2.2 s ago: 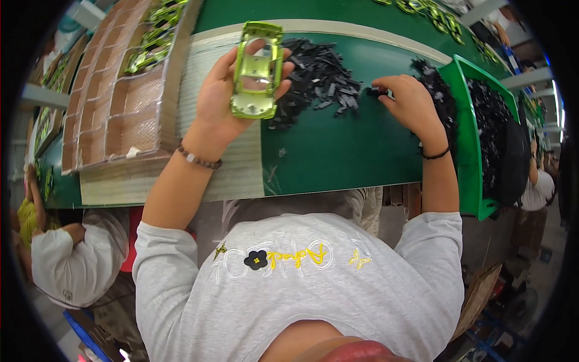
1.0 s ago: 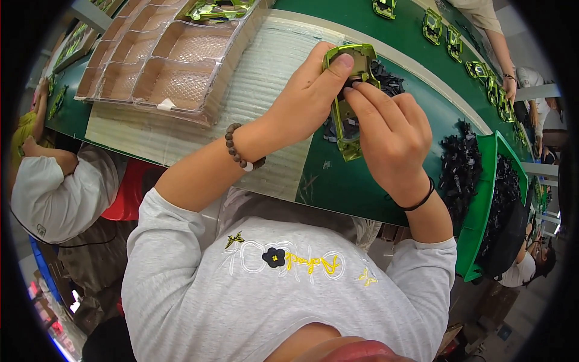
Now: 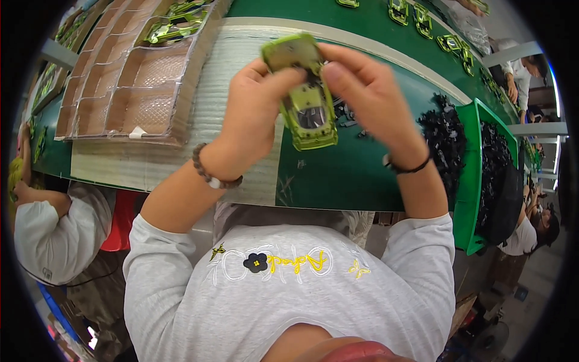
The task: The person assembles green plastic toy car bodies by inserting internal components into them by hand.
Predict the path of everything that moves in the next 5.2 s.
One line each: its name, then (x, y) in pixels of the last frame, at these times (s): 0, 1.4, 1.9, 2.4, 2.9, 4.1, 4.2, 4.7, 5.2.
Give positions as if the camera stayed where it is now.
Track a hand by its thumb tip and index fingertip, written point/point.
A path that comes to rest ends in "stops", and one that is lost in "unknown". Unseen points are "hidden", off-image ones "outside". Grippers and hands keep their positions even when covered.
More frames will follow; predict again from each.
green toy car body: (301, 91) (268, 98) (270, 97) (268, 109) (265, 115) outside outside stops
green toy car body: (172, 33) (172, 33) (172, 33) hidden hidden (183, 30) (188, 24) (235, 40) (289, 71)
black plastic interior insert: (308, 76) (302, 79) (304, 79) (313, 91) hidden hidden hidden hidden hidden
small black plastic strip: hidden (367, 69) (385, 73) (307, 48) (299, 56) hidden hidden hidden hidden
left hand: (302, 73)/(304, 62) (299, 69)/(309, 64) (301, 71)/(310, 66) (306, 77)/(313, 76) (308, 78)/(314, 77) (169, 49)/(177, 37) (179, 48)/(184, 30) (259, 64)/(222, 11) (288, 59)/(296, 55)
right hand: (323, 68)/(314, 52) (366, 77)/(357, 69) (394, 75)/(391, 70) (330, 59)/(316, 49) (321, 62)/(309, 50) outside outside (437, 111)/(436, 102) (416, 101)/(412, 94)

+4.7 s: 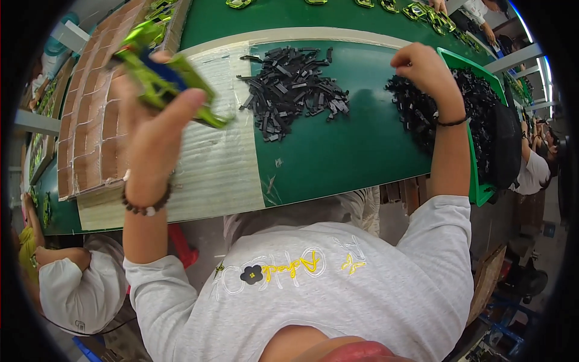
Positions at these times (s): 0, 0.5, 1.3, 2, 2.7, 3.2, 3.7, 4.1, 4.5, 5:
green toy car body: (167, 80) (231, 85) (254, 89) (273, 117) (268, 102) (273, 106) (239, 88) (239, 100) (251, 107) (252, 107)
black plastic interior insert: hidden (374, 75) (291, 106) (295, 94) (287, 96) (288, 99) (285, 90) (255, 94) (258, 85) (253, 88)
left hand: (197, 89)/(158, 57) (231, 73)/(241, 66) (232, 68)/(243, 54) (250, 112)/(273, 55) (285, 129)/(250, 58) (282, 128)/(275, 69) (212, 73)/(256, 55) (218, 69)/(264, 63) (234, 79)/(273, 72) (246, 92)/(255, 73)
right hand: (401, 71)/(397, 62) (373, 67)/(367, 62) (277, 106)/(261, 86) (294, 76)/(289, 53) (290, 91)/(273, 79) (296, 115)/(279, 97) (283, 101)/(275, 76) (280, 103)/(260, 96) (277, 111)/(260, 97) (272, 111)/(260, 98)

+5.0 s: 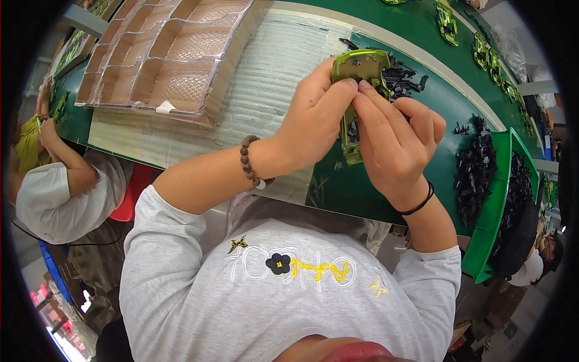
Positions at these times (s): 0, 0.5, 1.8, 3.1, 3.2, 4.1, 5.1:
green toy car body: (358, 104) (363, 110) (365, 117) (314, 58) (317, 59) (346, 79) (353, 89)
black plastic interior insert: hidden hidden hidden (432, 106) (432, 106) (360, 77) (357, 70)
left hand: (353, 83)/(368, 68) (360, 90)/(361, 70) (365, 97)/(363, 71) (290, 21)/(336, 28) (290, 21)/(334, 28) (320, 32)/(359, 43) (345, 63)/(348, 45)
right hand: (367, 116)/(364, 97) (368, 95)/(368, 67) (373, 97)/(371, 79) (420, 131)/(417, 121) (437, 119)/(437, 111) (386, 100)/(379, 86) (369, 73)/(396, 42)

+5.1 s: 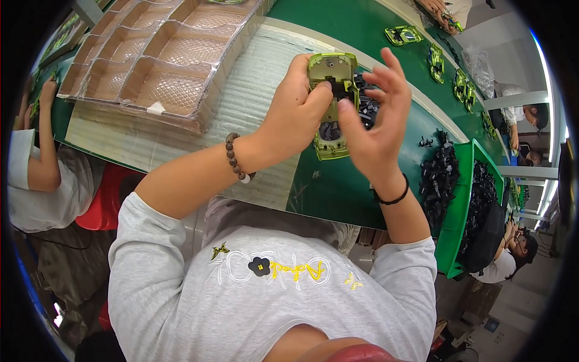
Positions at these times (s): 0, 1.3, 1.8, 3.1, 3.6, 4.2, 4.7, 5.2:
green toy car body: (333, 105) (333, 119) (331, 122) (341, 108) (337, 113) (334, 112) (347, 116) (318, 103)
black plastic interior insert: (338, 89) (333, 99) (333, 98) (340, 93) (337, 93) (334, 93) (328, 90) (323, 88)
left hand: (329, 82)/(332, 66) (331, 96)/(328, 78) (330, 94)/(333, 81) (334, 92)/(334, 67) (333, 95)/(329, 74) (330, 90)/(328, 68) (337, 106)/(339, 77) (318, 74)/(321, 63)
right hand: (350, 92)/(377, 67) (339, 94)/(338, 79) (336, 95)/(335, 80) (344, 89)/(348, 65) (340, 90)/(342, 72) (340, 91)/(340, 66) (345, 106)/(353, 83) (371, 87)/(363, 62)

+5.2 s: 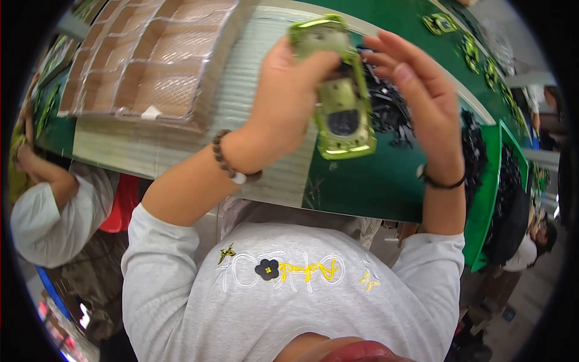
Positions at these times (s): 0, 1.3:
green toy car body: (335, 87) (342, 106)
black plastic interior insert: (338, 69) (341, 87)
left hand: (331, 54)/(334, 41) (324, 38)/(363, 64)
right hand: (395, 67)/(383, 37) (417, 84)/(414, 72)

